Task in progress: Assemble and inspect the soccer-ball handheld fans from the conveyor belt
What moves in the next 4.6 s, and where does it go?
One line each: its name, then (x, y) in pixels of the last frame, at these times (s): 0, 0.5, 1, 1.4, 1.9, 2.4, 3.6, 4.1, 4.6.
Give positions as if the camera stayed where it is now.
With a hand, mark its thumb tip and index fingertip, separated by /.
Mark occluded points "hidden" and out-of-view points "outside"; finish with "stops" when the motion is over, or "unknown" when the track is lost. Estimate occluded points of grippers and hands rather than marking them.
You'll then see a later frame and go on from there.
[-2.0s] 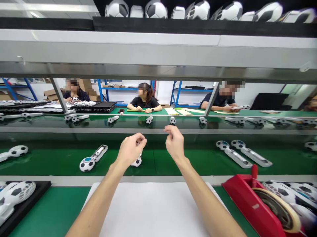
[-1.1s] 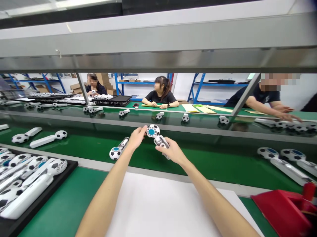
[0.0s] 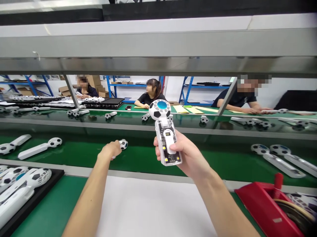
soccer-ball handheld fan: (165, 132) (175, 124) (179, 121) (179, 122) (179, 122) (178, 123) hidden hidden (175, 136)
soccer-ball handheld fan: (119, 146) (132, 116) (144, 113) (147, 115) (144, 118) (146, 120) (135, 129) (98, 131) hidden
left hand: (122, 148)/(118, 148) (130, 124)/(134, 121) (147, 130)/(141, 116) (153, 134)/(143, 112) (153, 136)/(143, 113) (153, 135)/(145, 115) (147, 127)/(140, 125) (123, 121)/(115, 124) unknown
right hand: (167, 146)/(161, 134) (170, 143)/(168, 126) (172, 138)/(173, 122) (172, 139)/(173, 120) (172, 141)/(172, 121) (173, 139)/(172, 121) unknown

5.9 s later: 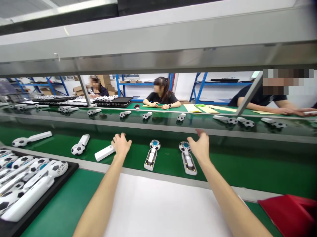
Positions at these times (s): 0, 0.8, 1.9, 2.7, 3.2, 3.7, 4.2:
soccer-ball handheld fan: (106, 152) (151, 141) (218, 122) (260, 123) (262, 119) (239, 118) (209, 119)
soccer-ball handheld fan: (80, 145) (80, 145) hidden (120, 144) (135, 139) (180, 120) (168, 117)
left hand: (131, 140)/(126, 137) (139, 114)/(152, 119) (119, 124)/(117, 121) (126, 137)/(120, 131) (136, 138)/(137, 139) (178, 132)/(170, 116) (172, 133)/(165, 116)
right hand: (189, 137)/(195, 130) (156, 155)/(151, 148) (199, 144)/(191, 127) (217, 136)/(209, 122) (218, 134)/(209, 121) (207, 135)/(204, 120) (193, 141)/(193, 120)

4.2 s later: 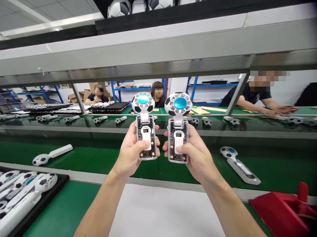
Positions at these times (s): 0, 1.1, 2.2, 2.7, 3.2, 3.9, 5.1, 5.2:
soccer-ball handheld fan: (178, 127) (177, 129) (183, 137) hidden hidden (176, 156) (193, 166) (193, 166)
soccer-ball handheld fan: (145, 126) (142, 125) (146, 137) (134, 135) (94, 141) (145, 138) (144, 152) (144, 151)
left hand: (154, 139)/(149, 123) (153, 137)/(146, 120) (151, 131)/(151, 134) (152, 136)/(146, 134) (123, 130)/(117, 134) (146, 143)/(145, 139) (146, 153)/(148, 149) (145, 153)/(148, 150)
right hand: (175, 146)/(175, 125) (173, 144)/(173, 123) (178, 133)/(176, 130) unknown

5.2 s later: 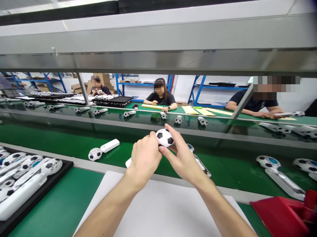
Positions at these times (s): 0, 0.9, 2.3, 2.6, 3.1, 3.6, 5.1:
soccer-ball handheld fan: (156, 144) (161, 143) (146, 139) (145, 140) (147, 140) (148, 140) (176, 140)
soccer-ball handheld fan: (104, 149) (104, 149) (104, 149) (104, 149) hidden hidden (161, 157)
left hand: (152, 147)/(154, 144) (151, 147)/(157, 145) (160, 132)/(150, 127) (158, 132)/(150, 128) (160, 132)/(151, 127) (161, 132)/(153, 129) (160, 180)/(163, 164)
right hand: (160, 146)/(163, 125) (165, 145)/(168, 127) (144, 163)/(145, 153) (144, 165)/(143, 153) (147, 160)/(143, 152) (147, 161)/(146, 153) (176, 142)/(176, 147)

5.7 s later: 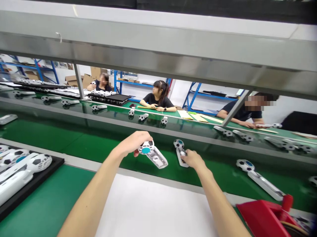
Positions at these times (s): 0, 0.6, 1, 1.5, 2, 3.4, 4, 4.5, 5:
soccer-ball handheld fan: (180, 153) (188, 145) stops
soccer-ball handheld fan: (153, 153) (154, 146) (156, 143) (158, 144) (157, 148) (166, 142) (182, 170) (198, 156) (212, 143)
left hand: (151, 139)/(150, 145) (144, 127)/(150, 134) (146, 121)/(152, 129) (154, 133)/(153, 133) (144, 119)/(155, 125) (149, 116)/(153, 106) (164, 128)/(169, 135) (146, 115)/(150, 125) (149, 119)/(152, 129)
right hand: (180, 153)/(181, 151) (168, 162)/(157, 145) (172, 157)/(161, 142) (176, 156)/(163, 141) (170, 163)/(157, 141) (173, 155)/(162, 142) (175, 165)/(166, 154) unknown

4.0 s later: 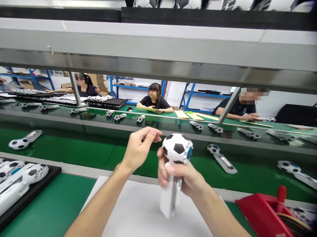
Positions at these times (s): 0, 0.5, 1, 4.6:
soccer-ball handheld fan: (174, 170) (192, 153) (204, 142) (179, 141)
left hand: (157, 130)/(162, 136) (139, 118)/(144, 127) (142, 122)/(146, 131) (170, 151)/(174, 135)

